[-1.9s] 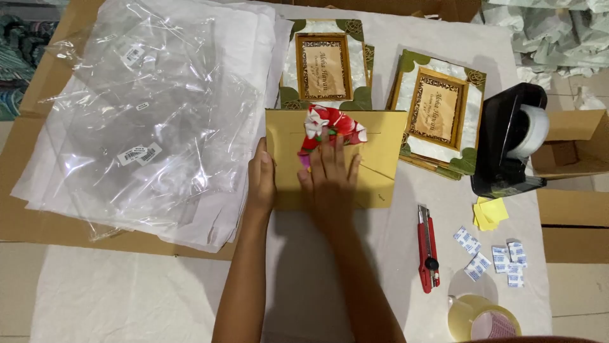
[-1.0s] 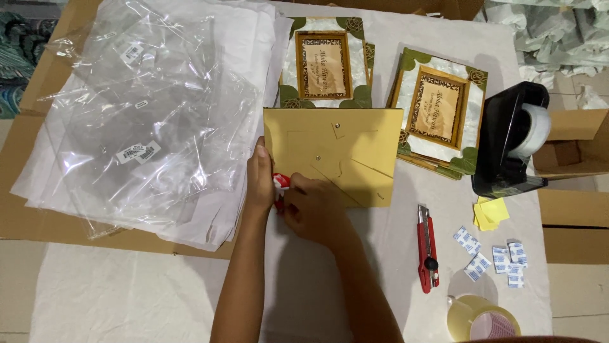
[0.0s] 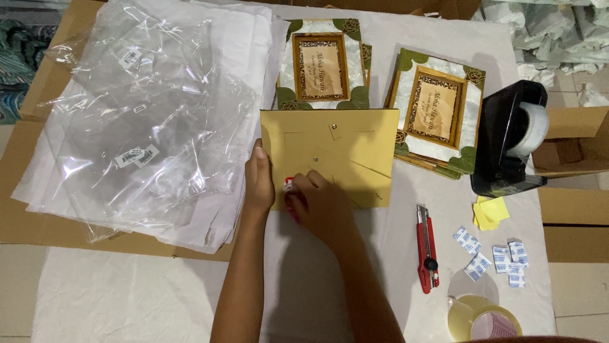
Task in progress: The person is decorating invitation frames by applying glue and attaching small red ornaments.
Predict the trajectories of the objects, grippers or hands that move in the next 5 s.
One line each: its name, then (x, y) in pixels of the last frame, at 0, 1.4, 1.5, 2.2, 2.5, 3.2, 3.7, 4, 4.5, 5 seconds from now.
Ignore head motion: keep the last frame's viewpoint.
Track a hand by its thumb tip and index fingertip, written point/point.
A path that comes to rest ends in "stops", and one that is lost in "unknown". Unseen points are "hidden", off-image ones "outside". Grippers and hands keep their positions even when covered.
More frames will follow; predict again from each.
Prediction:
red floral cloth: (290, 191) (363, 181) (354, 169) (382, 149) (355, 123) (335, 127) (396, 125) (329, 125) (361, 126) (289, 136)
right hand: (292, 197)/(298, 191) (364, 188)/(370, 179) (351, 171)/(358, 166) (379, 159)/(375, 152) (336, 157)/(343, 128) (300, 172)/(311, 138) (358, 153)/(379, 130) (299, 176)/(304, 144) (327, 164)/(343, 137) (283, 187)/(271, 162)

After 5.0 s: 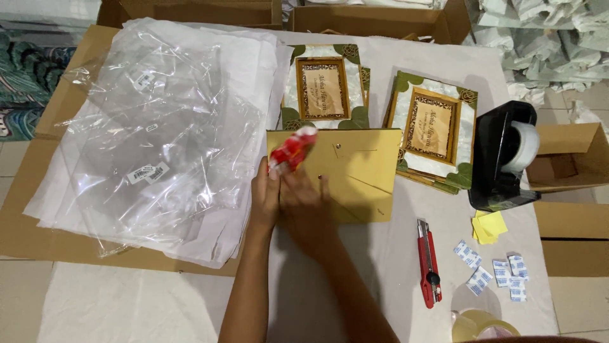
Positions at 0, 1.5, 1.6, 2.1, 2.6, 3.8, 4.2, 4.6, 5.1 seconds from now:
red floral cloth: (292, 151) (292, 192) (292, 195) (301, 196) (302, 202) (380, 194) (348, 187) (388, 190) (391, 146)
right hand: (286, 199)/(275, 175) (293, 237)/(279, 223) (295, 239)/(281, 229) (298, 224)/(295, 222) (291, 228)/(288, 220) (378, 195)/(378, 194) (350, 192)/(346, 189) (387, 191)/(387, 187) (373, 178)/(378, 153)

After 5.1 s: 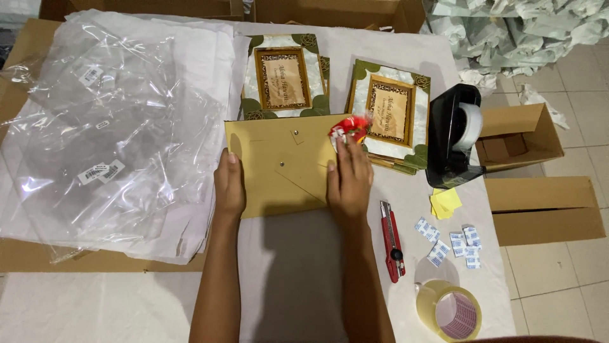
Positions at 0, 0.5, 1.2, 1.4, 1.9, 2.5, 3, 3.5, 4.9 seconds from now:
white photo frame with green corners and tan backing: (291, 167) (291, 169) (281, 172) (261, 194) (240, 201) (269, 199) (270, 199) (280, 196) (291, 191)
red floral cloth: (349, 131) (382, 138) (339, 171) (296, 198) (306, 212) (266, 182) (286, 208) (283, 176) (292, 164)
left hand: (229, 152)/(245, 167) (228, 157)/(248, 159) (224, 161)/(240, 135) (176, 165)/(217, 128) (172, 168)/(204, 126) (214, 155)/(231, 148) (221, 146)/(233, 126) (228, 149)/(239, 125) (239, 144)/(241, 126)
right hand: (334, 162)/(338, 138) (378, 162)/(394, 137) (340, 201)/(350, 188) (300, 239)/(299, 224) (306, 205)/(290, 199) (257, 204)/(257, 173) (277, 251)/(275, 223) (255, 219)/(258, 185) (268, 207)/(279, 171)

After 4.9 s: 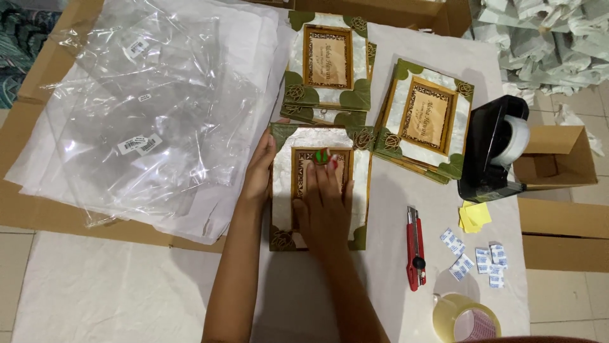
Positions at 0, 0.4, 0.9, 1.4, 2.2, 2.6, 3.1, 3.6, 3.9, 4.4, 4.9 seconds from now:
red floral cloth: (324, 159) (319, 167) (344, 156) (332, 202) (329, 217) (334, 208) (334, 168) (337, 202) (341, 198) (337, 171) (317, 163)
left hand: (275, 133)/(276, 115) (273, 133)/(275, 116) (274, 135)/(285, 117) (276, 135)/(285, 117) (272, 135)/(277, 116) (353, 234)/(351, 208) (344, 177)/(348, 172) (337, 211)/(341, 216) (344, 199)/(342, 209) (344, 173)/(349, 173) (321, 165)/(330, 163)
right hand: (295, 200)/(309, 165) (292, 203)/(300, 168) (339, 190)/(336, 165) (334, 216)/(326, 214) (363, 174)/(358, 162) (364, 174)/(357, 159) (366, 174)/(359, 160) (367, 173)/(362, 159) (372, 172)/(367, 157) (372, 174)/(364, 161) (360, 175)/(346, 169)

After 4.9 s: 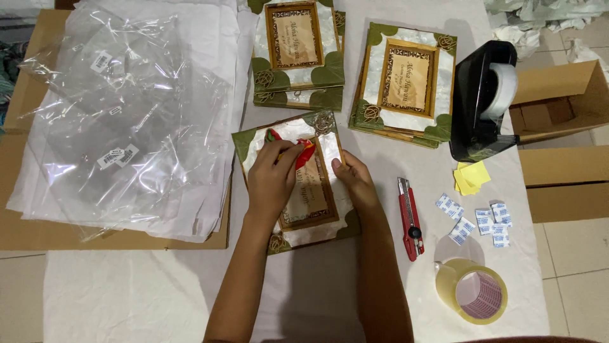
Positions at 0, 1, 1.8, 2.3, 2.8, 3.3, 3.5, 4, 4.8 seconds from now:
white photo frame with green corners and tan backing: (299, 182) (321, 151) (321, 140) (324, 131) (312, 129) (303, 143) (306, 136) (318, 124) (302, 121)
red floral cloth: (293, 150) (302, 151) (257, 137) (255, 130) (240, 127) (236, 126) (238, 147) (251, 152) hidden
left hand: (293, 151)/(301, 148) (302, 149)/(303, 148) (255, 142)/(257, 129) (243, 128)/(260, 124) (217, 129)/(244, 119) (209, 128)/(238, 117) (221, 128)/(242, 118) (243, 125)/(253, 124) (225, 137)/(240, 126)
right hand: (334, 156)/(321, 151) (364, 145)/(359, 125) (365, 149)/(362, 128) (366, 147)/(363, 129) (369, 159)/(364, 148) (396, 143)/(359, 134) (398, 143)/(364, 132) (400, 155)/(378, 140) (377, 147)/(368, 143)

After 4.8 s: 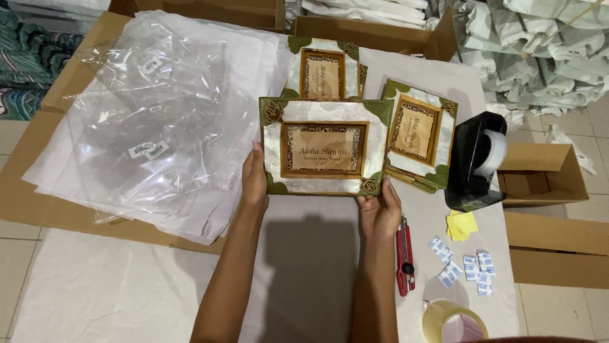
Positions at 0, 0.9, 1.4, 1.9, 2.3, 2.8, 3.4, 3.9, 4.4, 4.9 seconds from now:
red floral cloth: hidden hidden hidden hidden (261, 137) (300, 147) (329, 161) (312, 152) (339, 169) (321, 155)
left hand: (253, 148)/(266, 142) (249, 145)/(268, 143) (251, 146)/(266, 143) (257, 144)/(270, 140) (260, 148)/(258, 134) (326, 173)/(324, 145) (348, 193)/(355, 171) (332, 175)/(325, 147) (362, 203)/(364, 172) (330, 175)/(332, 150)

